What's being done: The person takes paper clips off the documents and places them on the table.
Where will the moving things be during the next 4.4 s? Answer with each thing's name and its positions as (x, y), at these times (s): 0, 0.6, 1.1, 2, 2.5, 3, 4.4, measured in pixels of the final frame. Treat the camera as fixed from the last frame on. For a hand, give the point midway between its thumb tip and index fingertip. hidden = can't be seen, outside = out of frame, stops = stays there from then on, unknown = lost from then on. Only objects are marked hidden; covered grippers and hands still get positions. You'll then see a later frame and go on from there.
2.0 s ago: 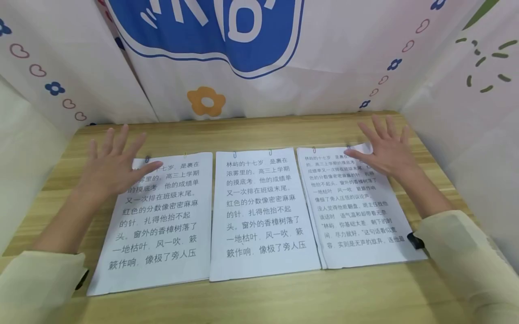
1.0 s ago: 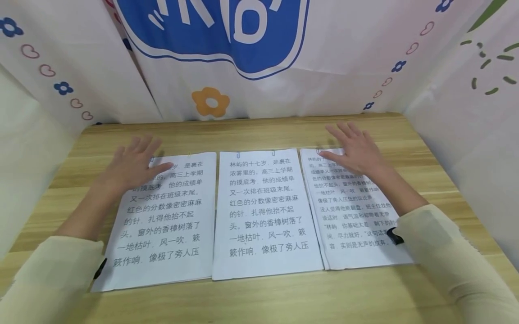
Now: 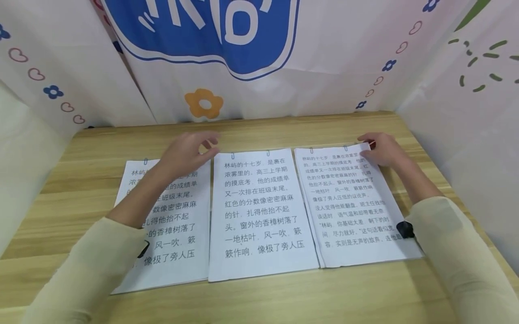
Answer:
blue paper clip: (346, 148) (346, 148) (346, 148) (346, 148) (346, 148) (346, 148) (353, 135)
left hand: (213, 145) (243, 138) (260, 137) (314, 138) (302, 144) stops
right hand: (352, 146) (353, 151) (358, 144) (366, 139) (367, 139) (353, 133) (351, 136)

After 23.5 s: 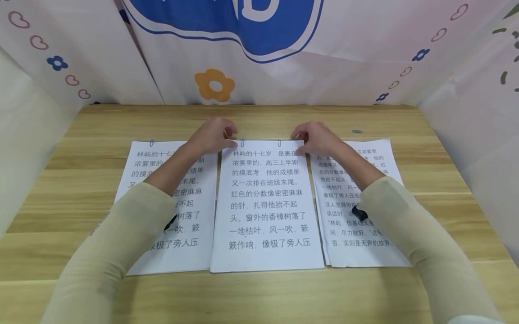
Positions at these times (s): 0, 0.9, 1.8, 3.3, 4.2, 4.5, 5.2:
right hand: (287, 146) (288, 147) (291, 142) (297, 138) stops

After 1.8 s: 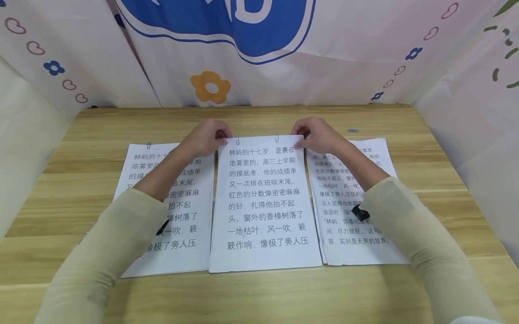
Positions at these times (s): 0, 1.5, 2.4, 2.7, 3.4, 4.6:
left hand: (221, 140) (226, 133) stops

